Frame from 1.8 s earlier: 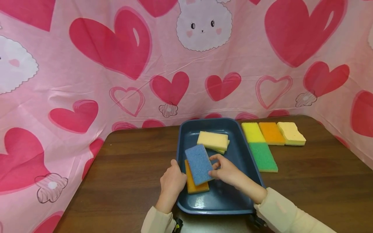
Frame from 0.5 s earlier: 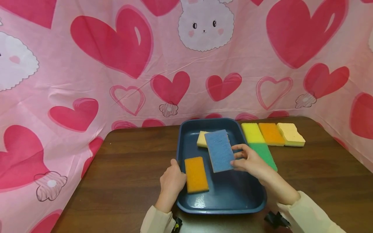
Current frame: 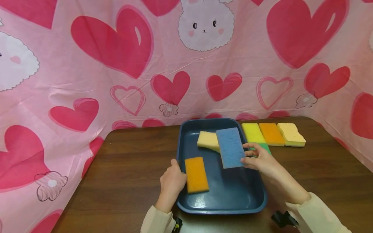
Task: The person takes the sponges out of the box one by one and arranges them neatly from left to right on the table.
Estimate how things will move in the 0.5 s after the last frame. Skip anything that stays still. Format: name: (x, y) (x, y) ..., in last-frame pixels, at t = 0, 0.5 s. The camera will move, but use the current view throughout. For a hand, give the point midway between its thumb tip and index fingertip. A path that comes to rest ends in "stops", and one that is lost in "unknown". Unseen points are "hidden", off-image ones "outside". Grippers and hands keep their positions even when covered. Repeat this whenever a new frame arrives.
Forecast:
blue sponge: (231, 148) (242, 146)
right hand: (244, 153) (255, 151)

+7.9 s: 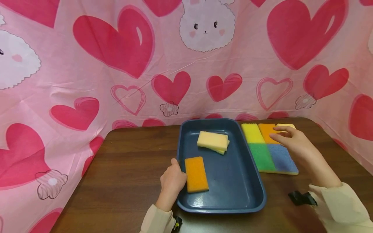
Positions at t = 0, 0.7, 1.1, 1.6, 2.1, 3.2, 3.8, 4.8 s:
right hand: (274, 132) (224, 136) (210, 147) (204, 161) (202, 164) (201, 167) (201, 166) (202, 158)

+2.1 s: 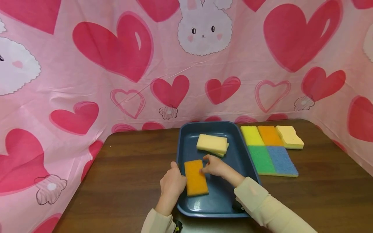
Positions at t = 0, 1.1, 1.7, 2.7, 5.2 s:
orange sponge: (196, 178) (197, 178) (196, 177) (197, 171) (290, 143)
right hand: (202, 167) (200, 170) (200, 169) (202, 161) (300, 135)

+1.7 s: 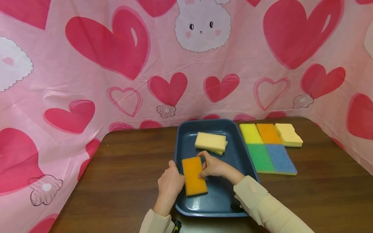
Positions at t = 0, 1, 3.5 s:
orange sponge: (194, 176) (195, 170) (289, 141)
right hand: (199, 168) (200, 160) (299, 133)

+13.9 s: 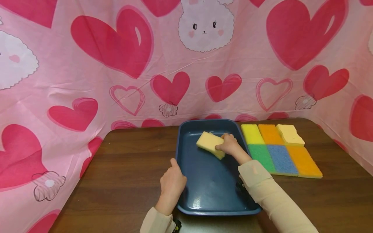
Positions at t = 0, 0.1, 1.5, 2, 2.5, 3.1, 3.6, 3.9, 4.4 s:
pale yellow sponge: (212, 143) (212, 143) (217, 143) (218, 140) (223, 134) (228, 130) (237, 130) (242, 132) (249, 134)
right hand: (220, 144) (220, 144) (225, 143) (228, 140) (232, 136) (237, 134) (247, 132) (252, 134) (261, 137)

